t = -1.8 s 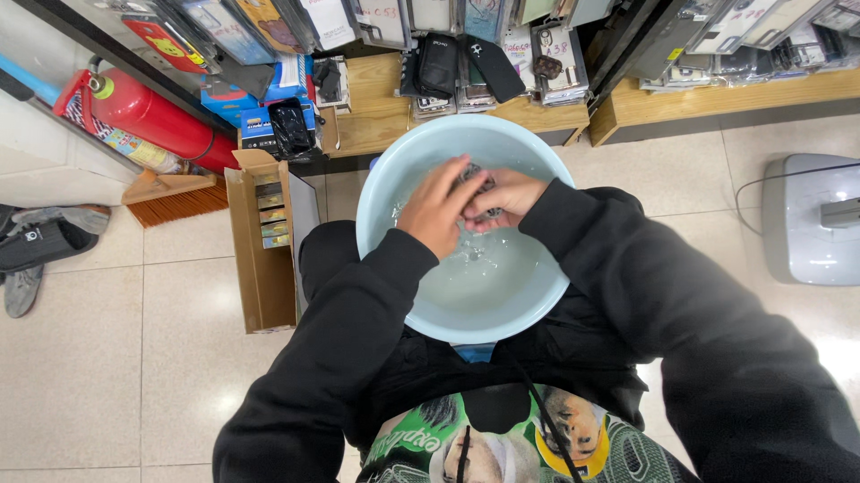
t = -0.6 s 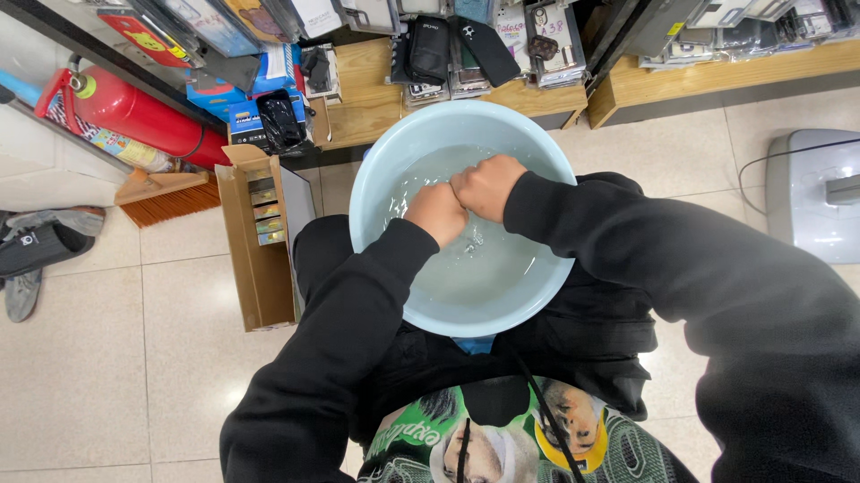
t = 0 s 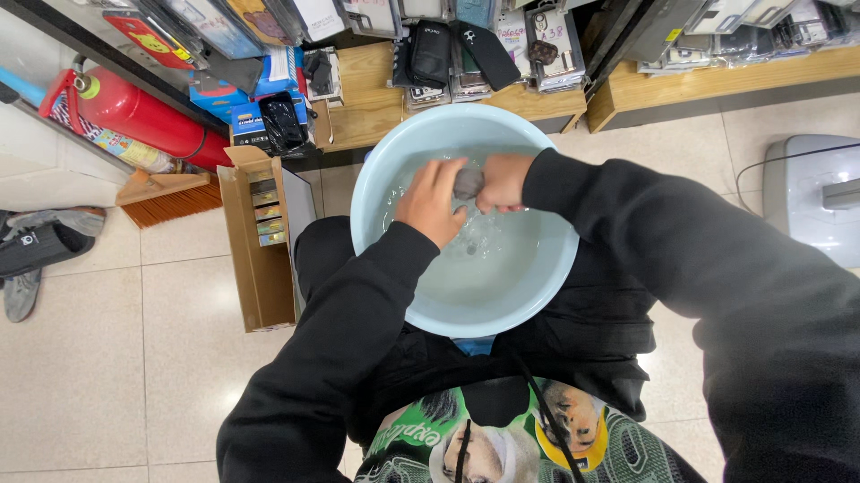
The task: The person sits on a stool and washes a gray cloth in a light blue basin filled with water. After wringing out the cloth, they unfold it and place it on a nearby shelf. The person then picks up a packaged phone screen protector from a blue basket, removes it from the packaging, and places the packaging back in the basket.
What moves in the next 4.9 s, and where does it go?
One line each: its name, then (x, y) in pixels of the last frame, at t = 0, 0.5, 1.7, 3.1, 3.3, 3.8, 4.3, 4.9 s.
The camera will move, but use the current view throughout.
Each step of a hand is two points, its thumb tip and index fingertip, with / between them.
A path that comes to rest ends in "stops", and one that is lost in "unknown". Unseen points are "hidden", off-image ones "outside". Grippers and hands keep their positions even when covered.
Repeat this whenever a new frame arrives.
gray cloth: (468, 182) hidden (458, 197) hidden hidden (411, 153) (438, 170) (396, 182)
left hand: (459, 211)/(462, 164) (457, 198)/(471, 175) (469, 212)/(458, 191) (473, 207)/(467, 211) (478, 205)/(463, 209) (437, 160)/(432, 176) (455, 181)/(428, 153) (415, 177)/(388, 174)
right hand: (481, 211)/(497, 211) (473, 243)/(490, 227) (472, 186)/(484, 191) (447, 171)/(465, 178) (446, 163)/(462, 171) (479, 168)/(471, 183) (513, 152)/(518, 116) (530, 164)/(532, 155)

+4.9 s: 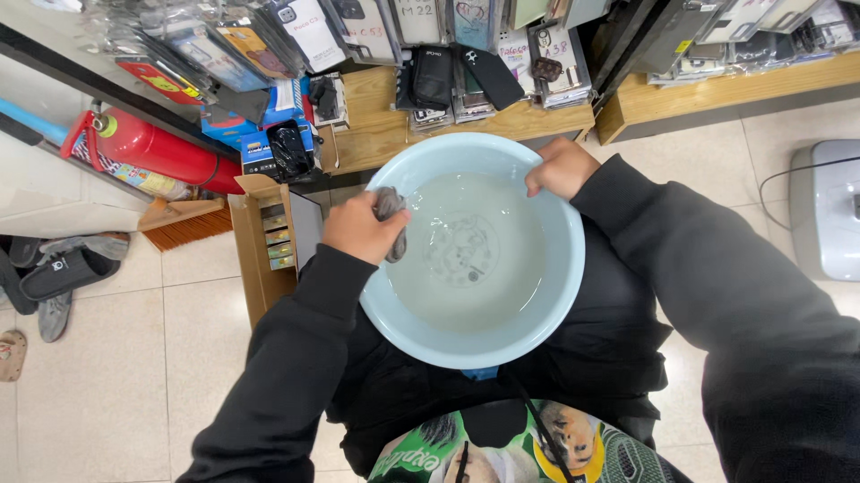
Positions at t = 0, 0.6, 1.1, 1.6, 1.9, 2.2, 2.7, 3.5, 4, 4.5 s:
gray cloth: (391, 219) (416, 163) (399, 163) (416, 175) (404, 181) (392, 179) (385, 153) (337, 154) (358, 173) (378, 122)
light blue plastic basin: (469, 250) (531, 177) (633, 142) (643, 189) (635, 196) (634, 199) (629, 183) stops
left hand: (409, 215)/(384, 210) (427, 161)/(402, 156) (410, 163)/(402, 156) (415, 169)/(411, 153) (395, 157)/(396, 154) (380, 161)/(386, 153) (387, 159)/(365, 136) (307, 149)/(305, 144) (354, 157)/(343, 142) (372, 128)/(349, 119)
right hand: (530, 191)/(533, 180) (619, 167)/(626, 160) (699, 184)/(713, 185) (667, 241)/(674, 242) (648, 247)/(657, 253) (638, 245)/(641, 257) (652, 124)/(644, 126) (351, 119)/(351, 125) (354, 117)/(351, 116) (385, 92)/(393, 97)

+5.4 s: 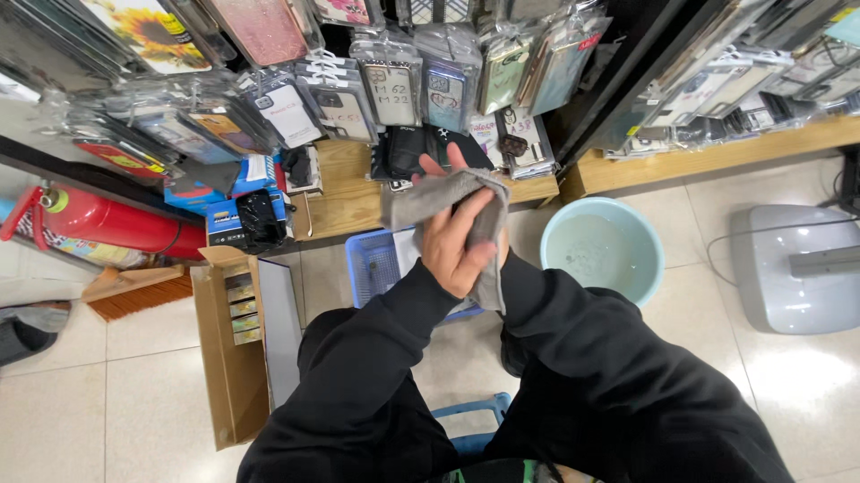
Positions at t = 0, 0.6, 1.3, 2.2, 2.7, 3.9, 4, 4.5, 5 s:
gray cloth: (457, 212) (424, 228) (416, 219) (423, 215) (423, 210) (392, 180) (393, 183) (422, 225) (416, 218)
left hand: (490, 244)/(488, 182) (429, 244)/(434, 203) (409, 219)/(416, 179) (408, 217)/(402, 188) (383, 194)/(377, 180) (324, 193)/(307, 167) (316, 190)/(301, 168) (427, 247)/(408, 194) (380, 210)/(373, 205)
right hand: (450, 187)/(436, 168) (416, 251)/(407, 248) (408, 241)/(399, 180) (450, 169)/(439, 180) (460, 156)/(434, 165) (472, 178)/(478, 150) (474, 177)/(475, 154) (429, 212)/(424, 207) (447, 214)/(460, 208)

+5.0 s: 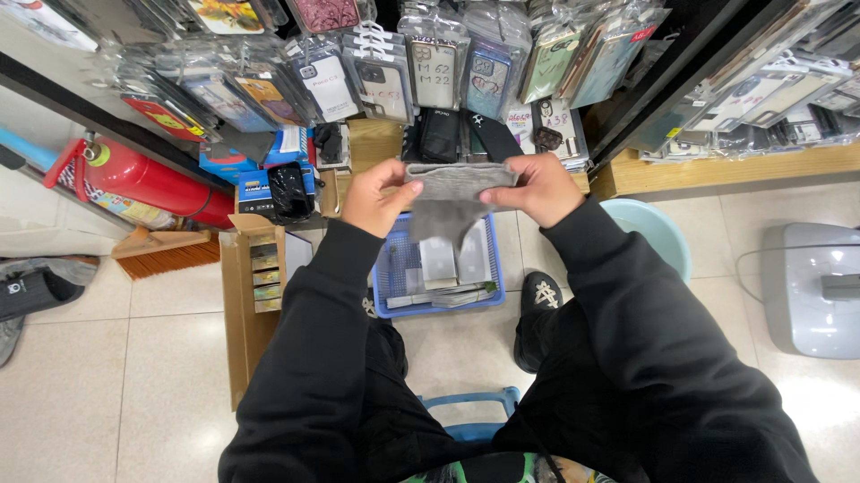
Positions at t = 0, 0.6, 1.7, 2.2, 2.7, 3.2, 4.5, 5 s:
gray cloth: (454, 197) (463, 249) (432, 176) (430, 173) (437, 153) (440, 171) (448, 197) (447, 199)
left hand: (419, 185)/(413, 181) (465, 213)/(452, 208) (344, 158)/(334, 130) (336, 158)/(336, 147) (329, 142)/(329, 139) (336, 153)/(336, 149) (456, 193)/(447, 180) (446, 198)/(440, 185)
right hand: (486, 195)/(500, 190) (461, 226)/(467, 214) (512, 178)/(514, 167) (528, 156)/(532, 146) (536, 138)/(544, 126) (542, 133)/(547, 134) (459, 191)/(458, 182) (460, 208)/(453, 197)

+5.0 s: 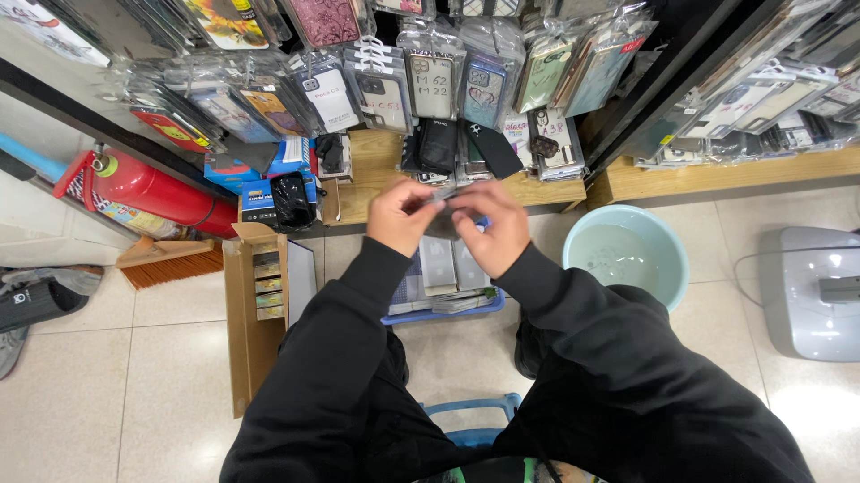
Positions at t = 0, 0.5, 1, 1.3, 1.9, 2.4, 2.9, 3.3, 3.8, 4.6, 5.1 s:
gray cloth: (445, 204) (420, 221) (442, 210) (455, 240) (448, 204) (430, 202) (430, 55) (439, 71) (432, 90) stops
left hand: (444, 203)/(438, 192) (412, 214)/(402, 199) (400, 196)/(396, 186) (443, 233)/(447, 211) (414, 172)/(421, 176) (397, 180)/(385, 184) (401, 62)/(382, 41) (414, 77)/(414, 50) (396, 123)/(391, 120) (318, 292)/(321, 273) (370, 297)/(335, 274)
right hand: (458, 213)/(450, 202) (452, 228)/(457, 206) (479, 191)/(489, 176) (464, 214)/(460, 180) (523, 170)/(488, 161) (447, 216)/(448, 201) (462, 76)/(459, 41) (475, 87)/(479, 74) (502, 109)/(497, 108) (595, 285)/(586, 254) (506, 308)/(516, 273)

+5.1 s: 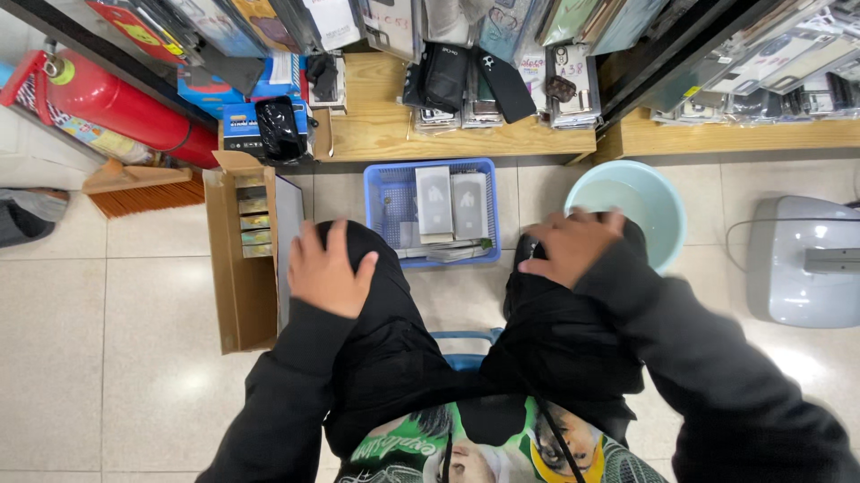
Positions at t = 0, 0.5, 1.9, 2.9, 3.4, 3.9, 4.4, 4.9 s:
white screen protector package: (433, 201) (433, 201) (439, 114) (438, 132) (437, 189) stops
left hand: (375, 245)/(337, 218) (415, 150)/(402, 140) (410, 96)/(429, 93) (403, 117)/(369, 108) (412, 118)/(398, 104) (423, 115)/(416, 104) (432, 119)/(426, 114) (439, 127)/(433, 120)
right hand: (516, 265)/(529, 229) (433, 211)/(463, 193) (463, 144)/(463, 129) (449, 163)/(452, 166) (449, 217)/(459, 217) (443, 221)/(456, 222) (465, 221)/(486, 210) (477, 223)/(485, 220)

